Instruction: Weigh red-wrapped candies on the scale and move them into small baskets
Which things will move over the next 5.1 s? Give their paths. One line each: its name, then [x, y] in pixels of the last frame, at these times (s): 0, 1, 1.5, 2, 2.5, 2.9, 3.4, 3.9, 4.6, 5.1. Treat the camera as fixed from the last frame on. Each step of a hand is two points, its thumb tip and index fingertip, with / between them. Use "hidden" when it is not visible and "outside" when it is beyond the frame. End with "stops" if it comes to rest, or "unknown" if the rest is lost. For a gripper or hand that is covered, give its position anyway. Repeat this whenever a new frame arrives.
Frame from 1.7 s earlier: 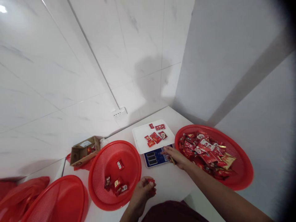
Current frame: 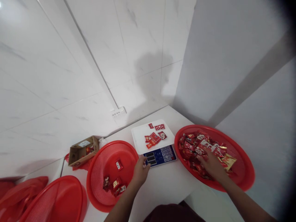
small red plastic basket: [114, 175] [113, 190] [91, 199] [67, 208] [67, 208] [67, 208] [67, 208] [67, 208] [67, 208] hidden
small red plastic basket: [55, 202] [55, 202] [80, 191] [94, 185] [114, 176] stops
red and white candy: [162, 135] [162, 135] [162, 135] [162, 135] [162, 135] [162, 135] [162, 135] [162, 132] [158, 127] [124, 154]
orange-red candy: [150, 145] [150, 145] [150, 145] [150, 145] [150, 145] [150, 145] [149, 145] [149, 143] [124, 164] [130, 181]
small orange-red candy: [148, 138] [148, 138] [148, 138] [148, 138] [148, 138] [148, 138] [148, 138] [147, 139] [123, 161] [121, 159]
left hand: [149, 164]/[148, 159] [94, 206]/[78, 205] unknown
right hand: [198, 154]/[200, 148] [173, 151]/[171, 145] [178, 152]/[174, 146] [174, 153]/[171, 149] [171, 157]/[168, 152] [163, 165]/[161, 160] [157, 146]/[157, 138] [155, 141]/[152, 135] [161, 131]/[160, 131] [148, 143]/[146, 135]

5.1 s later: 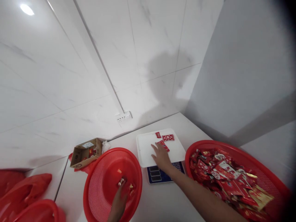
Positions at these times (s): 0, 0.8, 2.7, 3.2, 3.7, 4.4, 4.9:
small dark red candy: [158, 135] [158, 135] [124, 185] stops
red candy packet with white dots: [168, 138] [170, 136] [113, 199] stops
flat red candy packet: [164, 146] [118, 174] stops
left hand: [128, 190]/[127, 181] [139, 209]/[139, 193] unknown
right hand: [153, 156]/[151, 145] [158, 139]/[161, 132] [201, 182]/[199, 175] [221, 195]/[219, 189] [202, 186]/[195, 168] [217, 178]/[214, 170] [201, 183]/[199, 173]

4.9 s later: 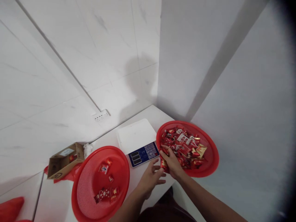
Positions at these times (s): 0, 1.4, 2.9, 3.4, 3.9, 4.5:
red candy with gold emblem: [164, 164] [130, 140] stops
red candy with gold lettering: [165, 152] [140, 138] stops
pink-red candy with gold ends: hidden hidden hidden hidden [145, 170] [138, 175]
shiny red candy: hidden hidden hidden [165, 162] [150, 175] [146, 176]
left hand: [162, 168]/[159, 161] [135, 155]/[132, 150] unknown
right hand: [161, 150]/[162, 145] [150, 160]/[150, 156] [174, 152]/[173, 148] [160, 155]/[161, 153] [144, 163]/[144, 162] [139, 164]/[139, 163]

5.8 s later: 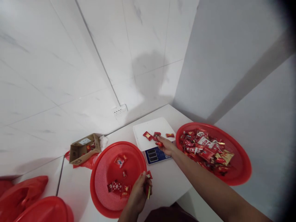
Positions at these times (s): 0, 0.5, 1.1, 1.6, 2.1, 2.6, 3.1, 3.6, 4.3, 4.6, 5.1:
dark red candy: [157, 135] [152, 128] stops
tiny red candy: [149, 175] [163, 169] [158, 176] [156, 176] [155, 142] stops
pink-red candy with gold ends: [148, 191] [160, 181] [156, 192] [155, 193] [154, 188] [158, 175] [169, 172] [166, 175] [168, 161] [161, 134] [162, 130]
shiny red candy: [160, 144] [175, 175] [169, 184] [168, 187] [159, 152] [173, 171] [182, 179] [182, 181] [183, 172] [172, 151] [186, 174]
left hand: [146, 171]/[151, 179] [161, 164]/[161, 170] [159, 171]/[159, 182] [157, 172]/[157, 183] [155, 182]/[154, 179] [160, 175]/[155, 167] [169, 169]/[168, 171] [165, 171]/[165, 176] [165, 183]/[162, 186] [165, 183]/[161, 185] [169, 182]/[165, 183]
right hand: [157, 138]/[157, 137] [163, 163]/[164, 170] [158, 174]/[161, 179] [158, 174]/[158, 178] [157, 145]/[157, 144] [169, 163]/[168, 160] [172, 169]/[176, 174] [170, 173]/[173, 176] [173, 164]/[174, 166] [167, 144]/[166, 143] [185, 170]/[180, 165]

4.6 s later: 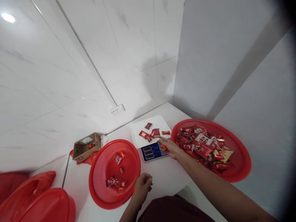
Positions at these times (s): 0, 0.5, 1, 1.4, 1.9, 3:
shiny red candy: [163, 147] [175, 169] hidden hidden hidden hidden
left hand: [153, 177]/[151, 179] [156, 176]/[154, 177] [153, 179]/[152, 180] [149, 177]/[148, 177] [142, 176]/[143, 172] [121, 206]/[128, 187]
right hand: [159, 141]/[159, 140] [174, 164]/[170, 161] [188, 159]/[185, 155] [187, 156]/[183, 146] [187, 156]/[185, 157] [174, 140]/[171, 137]

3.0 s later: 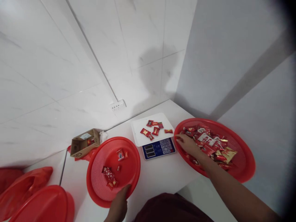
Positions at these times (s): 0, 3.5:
small red plastic basket: [113, 172] [52, 205]
small red plastic basket: [42, 205] [113, 184]
left hand: [123, 205]/[128, 185] [77, 182]/[71, 177]
right hand: [178, 139]/[174, 136] [191, 154]/[189, 155]

